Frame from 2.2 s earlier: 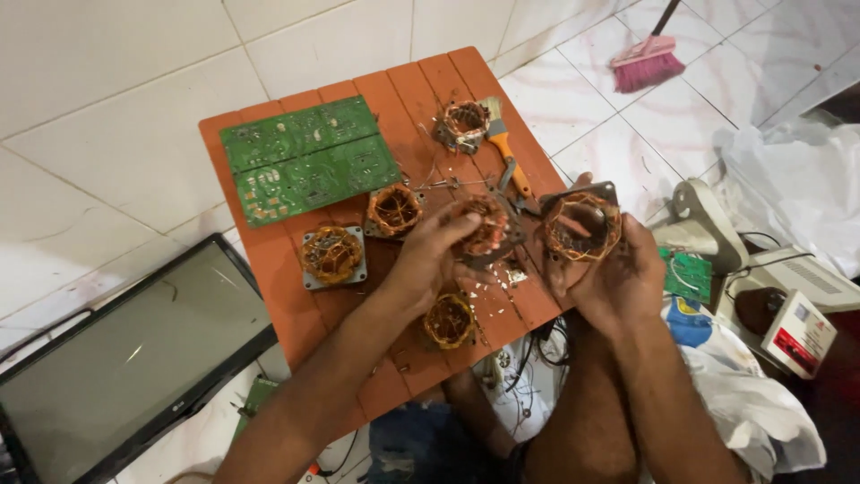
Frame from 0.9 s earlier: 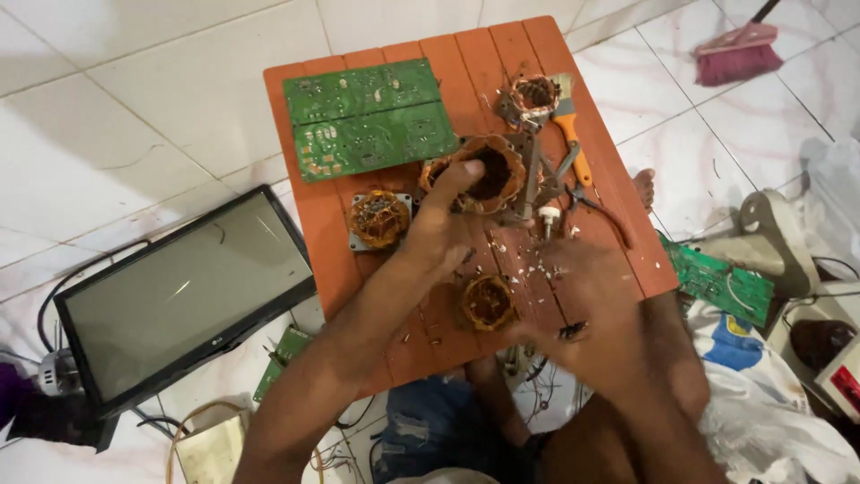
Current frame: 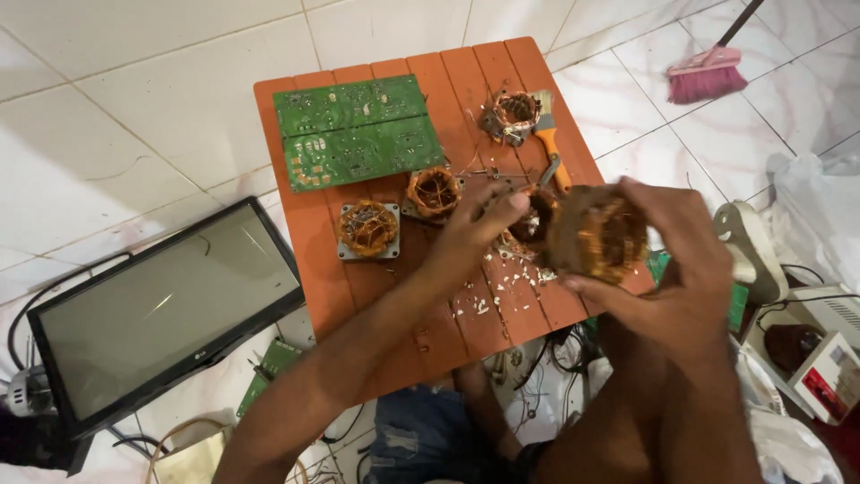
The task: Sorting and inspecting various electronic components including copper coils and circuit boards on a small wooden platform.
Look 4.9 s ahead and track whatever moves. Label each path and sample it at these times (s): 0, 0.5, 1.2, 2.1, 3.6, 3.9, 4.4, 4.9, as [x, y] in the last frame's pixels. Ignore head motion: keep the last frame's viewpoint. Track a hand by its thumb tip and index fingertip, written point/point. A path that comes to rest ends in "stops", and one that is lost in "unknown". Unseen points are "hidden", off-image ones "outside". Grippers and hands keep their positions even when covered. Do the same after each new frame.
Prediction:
copper-wound stator with open bore: [532, 219] [512, 232] [512, 234] [528, 152] [494, 138] stops
dark stator with yellow windings: [598, 235] [538, 217] [534, 211] [552, 126] [471, 111] stops
left hand: [519, 202]/[526, 192] [502, 190]/[538, 186] [491, 181]/[533, 180] [491, 161]/[492, 151] [449, 211]/[431, 154] [470, 194]/[459, 159] stops
right hand: [570, 282]/[627, 186] [512, 262]/[549, 177] [496, 266]/[554, 167] [503, 186]/[571, 87] [516, 205]/[584, 107] [502, 203]/[552, 108] [506, 219]/[534, 143] [516, 205]/[533, 157]

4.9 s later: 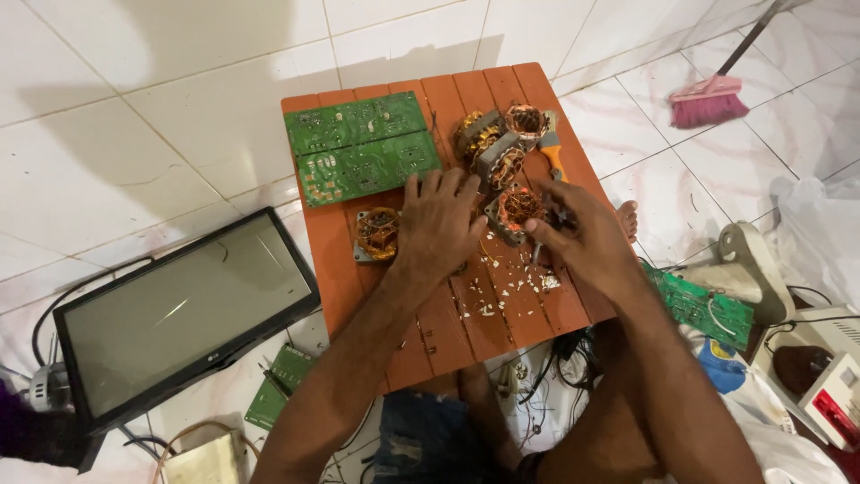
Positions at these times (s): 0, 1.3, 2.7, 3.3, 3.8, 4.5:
copper stator with crossed strings: hidden [524, 214] [528, 197] [530, 192] stops
silver square stator with amber windings: [378, 234] [378, 234] [378, 234] [399, 238] [492, 189] [473, 179]
left hand: [479, 216]/[471, 178] [505, 192]/[515, 182] [371, 160]/[408, 150] [420, 261]/[385, 207] [446, 159]/[465, 136] [453, 163]/[472, 148]
right hand: [524, 225]/[540, 181] [549, 239]/[551, 191] [497, 241]/[541, 163] [494, 234]/[543, 155] [500, 237]/[549, 160] [503, 237]/[551, 160]

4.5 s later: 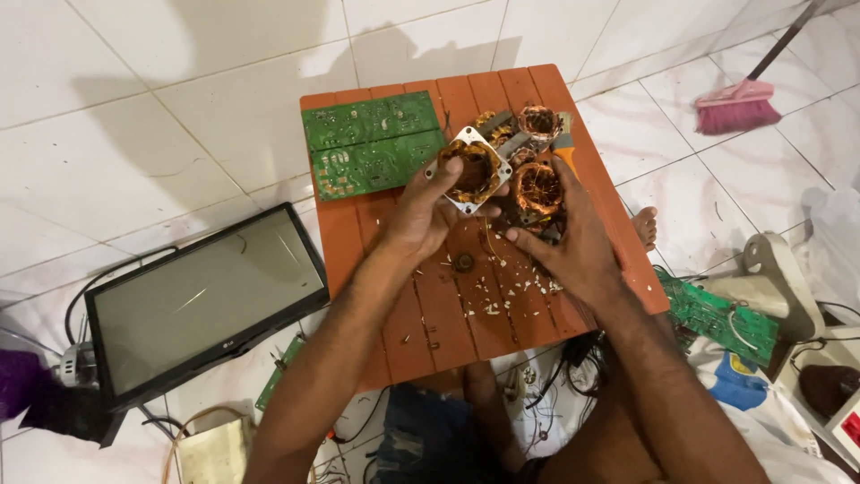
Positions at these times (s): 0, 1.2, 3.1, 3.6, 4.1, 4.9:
copper stator with crossed strings: [537, 190] [567, 190] hidden hidden outside hidden
silver square stator with amber windings: [469, 171] [473, 181] [467, 188] [488, 209] [554, 269] hidden
left hand: [455, 158]/[478, 145] [461, 163]/[466, 162] [478, 174]/[475, 169] [470, 189]/[500, 174] [519, 233]/[557, 210] [550, 279]/[555, 267]

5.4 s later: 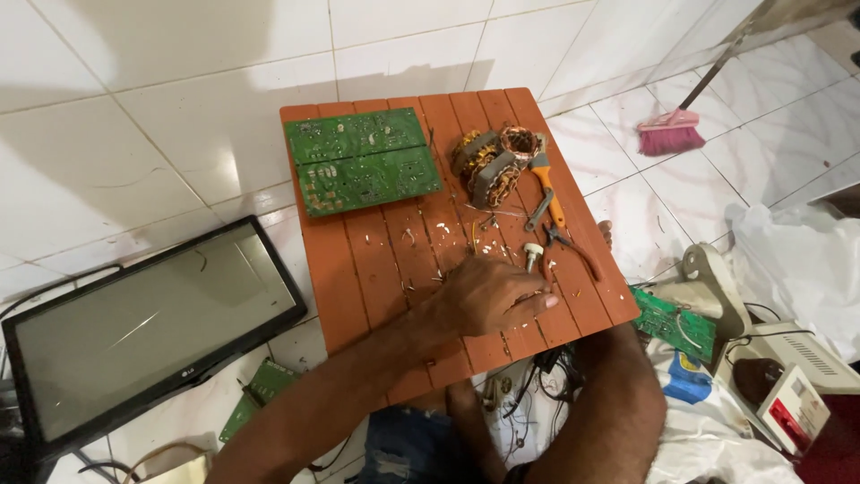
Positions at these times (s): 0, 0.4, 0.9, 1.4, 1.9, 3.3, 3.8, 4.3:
copper-wound stator with open bore: [494, 180] [494, 180] [494, 180] [485, 182] [500, 204] [510, 242] stops
left hand: [546, 298]/[539, 295] [544, 296]/[531, 300] [525, 266]/[511, 280] [513, 250]/[488, 264] [479, 205]/[458, 237] [510, 228]/[484, 254] [509, 229]/[484, 252] [498, 235]/[487, 245]

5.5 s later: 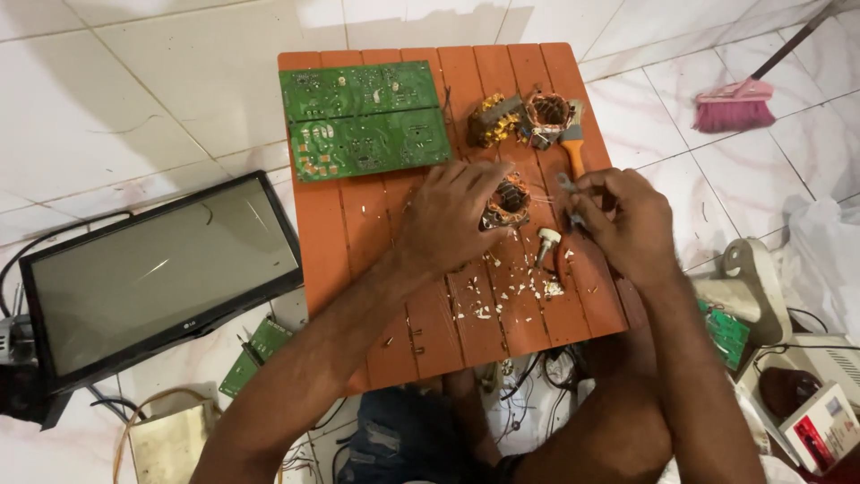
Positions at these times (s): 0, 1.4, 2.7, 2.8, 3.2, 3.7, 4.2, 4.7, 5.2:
metal shaft with white gear: [547, 242] [584, 219] [562, 222] [562, 224] [556, 231] [556, 219] [579, 206] [603, 219] [627, 237]
flat gray metal link: [570, 196] [610, 211] [573, 214] [578, 221] [587, 214] [593, 200] [608, 208] [633, 216] [652, 235]
white plastic gearbox housing: hidden hidden [509, 364] [509, 364] [509, 364] [509, 364] [509, 364] [509, 363] [526, 377]
left hand: [513, 234]/[510, 162] [518, 221]/[506, 184] [546, 225]/[524, 231] [543, 227]/[533, 237] [544, 231]/[519, 244] [540, 219]/[511, 232] [545, 232]/[532, 206] [498, 388]/[498, 350] [525, 395]/[528, 369]
right hand: [574, 200]/[578, 188] [566, 228]/[591, 212] [554, 235]/[566, 199] [555, 233]/[560, 213] [557, 224]/[561, 233] [594, 201]/[570, 222] [583, 207]/[583, 202] [604, 217]/[604, 212] [627, 232]/[627, 231]

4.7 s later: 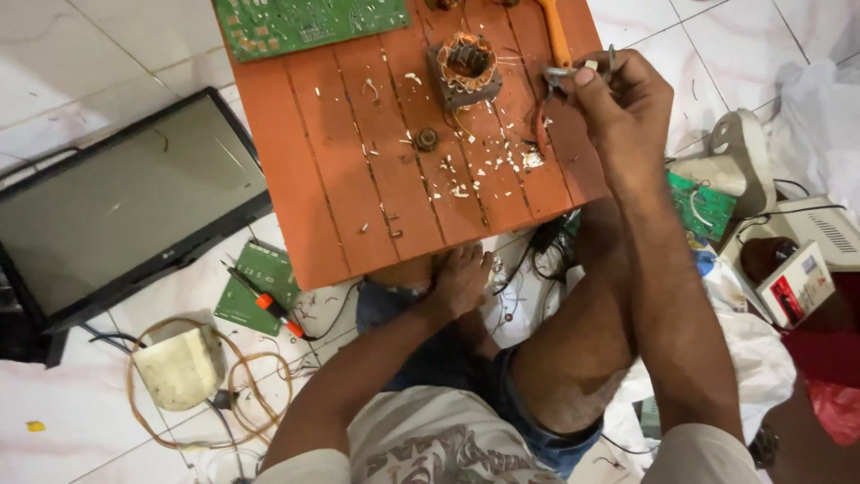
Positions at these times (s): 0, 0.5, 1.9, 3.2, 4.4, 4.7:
metal shaft with white gear: [578, 70] [601, 85] [603, 66] [591, 70] [585, 75] [591, 68]
flat gray metal link: [611, 62] [629, 78] [638, 81] [637, 57] [634, 62] [613, 81]
white plastic gearbox housing: [493, 268] [508, 276] [544, 25] [541, 81] [539, 84] [539, 74]
left hand: [483, 292]/[482, 255] [507, 291]/[510, 268] outside/[553, 22] [537, 146]/[569, 7] [538, 135]/[567, 14] [538, 136]/outside
right hand: [581, 76]/[582, 70] [606, 90]/[606, 89] [595, 79]/[621, 63] [608, 35]/[587, 88] [613, 38]/[578, 102] [569, 81]/[597, 47]

